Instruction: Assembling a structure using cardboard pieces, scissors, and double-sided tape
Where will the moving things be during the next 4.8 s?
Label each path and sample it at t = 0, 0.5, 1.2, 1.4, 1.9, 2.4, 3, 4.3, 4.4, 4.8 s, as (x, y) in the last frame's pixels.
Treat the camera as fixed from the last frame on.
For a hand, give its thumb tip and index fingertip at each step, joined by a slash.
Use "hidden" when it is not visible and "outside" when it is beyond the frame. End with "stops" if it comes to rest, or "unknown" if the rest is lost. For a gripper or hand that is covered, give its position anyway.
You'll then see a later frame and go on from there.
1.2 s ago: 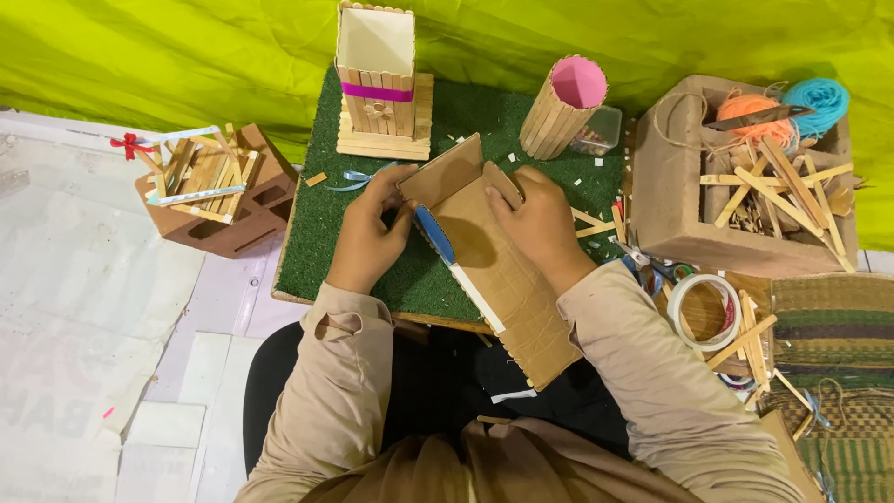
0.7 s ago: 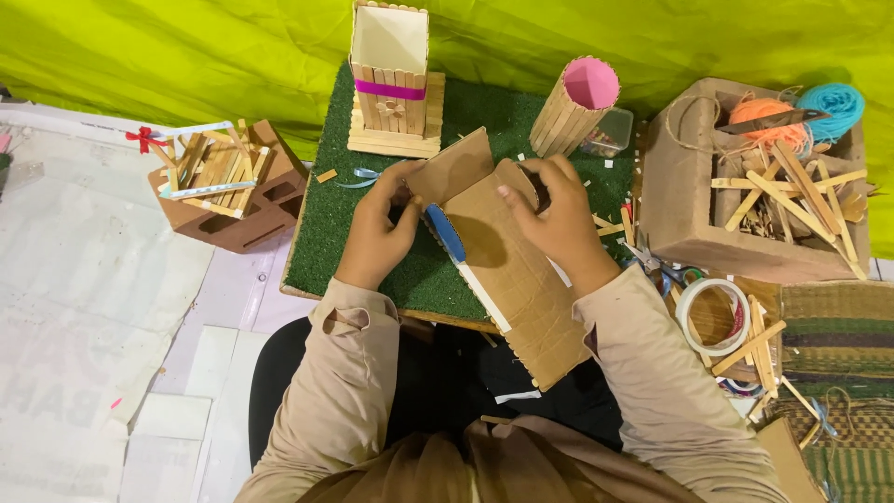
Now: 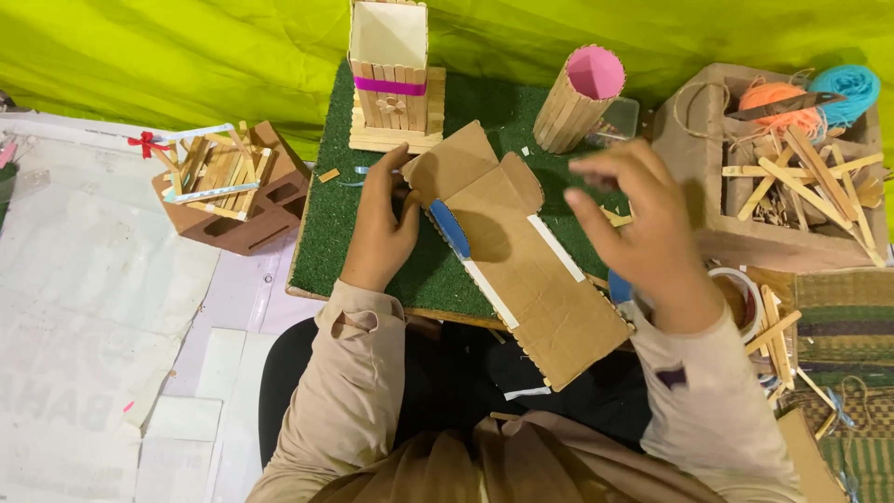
long cardboard panel with rounded flaps: (511, 254) (508, 243) (514, 246) (509, 242) (502, 242) stops
left hand: (413, 193)/(405, 142) (447, 263)/(453, 285) (474, 254)/(472, 246) (470, 251)/(467, 245) (458, 264)/(429, 226) (511, 337)/(509, 318) (511, 341)/(498, 315) (491, 313)/(490, 315) stops
right hand: (572, 188)/(568, 166) (497, 349)/(497, 291) (506, 331)/(481, 323) (502, 343)/(487, 324) (509, 317)/(510, 313) (500, 313)/(496, 306) (501, 315)/(498, 311) (506, 311)/(501, 315) stops

